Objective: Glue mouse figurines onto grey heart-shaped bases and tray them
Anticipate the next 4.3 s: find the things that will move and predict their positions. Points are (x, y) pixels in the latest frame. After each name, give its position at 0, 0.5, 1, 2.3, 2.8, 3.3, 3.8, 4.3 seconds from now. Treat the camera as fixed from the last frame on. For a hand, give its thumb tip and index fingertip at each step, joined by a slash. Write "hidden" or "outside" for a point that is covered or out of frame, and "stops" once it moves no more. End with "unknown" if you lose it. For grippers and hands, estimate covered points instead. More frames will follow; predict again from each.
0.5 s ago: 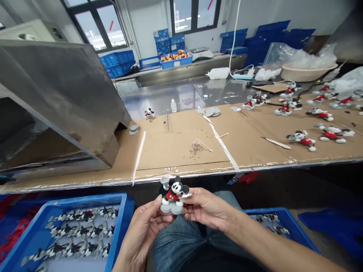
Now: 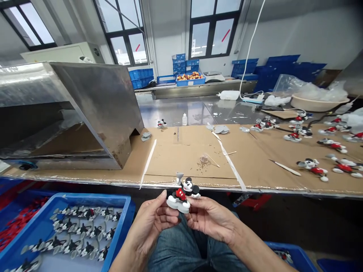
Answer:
mouse figurine on grey base: (181, 195) (179, 201) (174, 194) (204, 249) (231, 254) outside outside (60, 265)
left hand: (167, 191)/(176, 204) (174, 197)/(180, 204) (168, 194)/(173, 201) unknown
right hand: (187, 199)/(183, 198) (185, 205)/(184, 198) (178, 198)/(177, 197) (211, 252)/(211, 231) (236, 253)/(232, 232) outside/(195, 252) outside/(95, 267) (61, 269)/(69, 268)

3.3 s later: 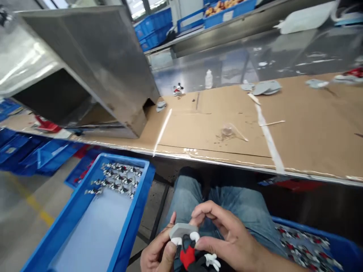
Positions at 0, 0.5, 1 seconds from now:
mouse figurine on grey base: (188, 254) (108, 226) (99, 198)
left hand: (170, 239)/(172, 227) (103, 219)/(115, 215) (87, 212)/(95, 206)
right hand: (194, 243)/(191, 218) (105, 217)/(116, 205) (100, 201)/(106, 200)

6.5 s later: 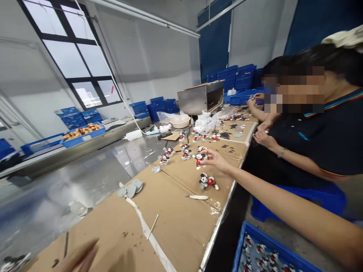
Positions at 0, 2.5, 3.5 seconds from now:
mouse figurine in red shorts: (200, 157) (173, 238) (173, 238)
right hand: (199, 165)/(199, 157) outside outside

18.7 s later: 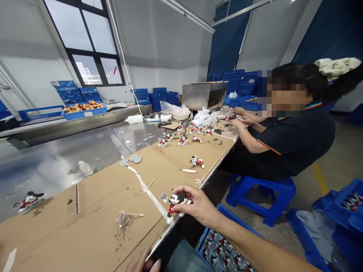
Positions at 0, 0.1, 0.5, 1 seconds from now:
mouse figurine in red shorts: (175, 204) (174, 204) (168, 177) (167, 176)
right hand: (172, 209)/(172, 194) (173, 209)/(172, 195) (172, 182)/(169, 169) (171, 181)/(170, 171)

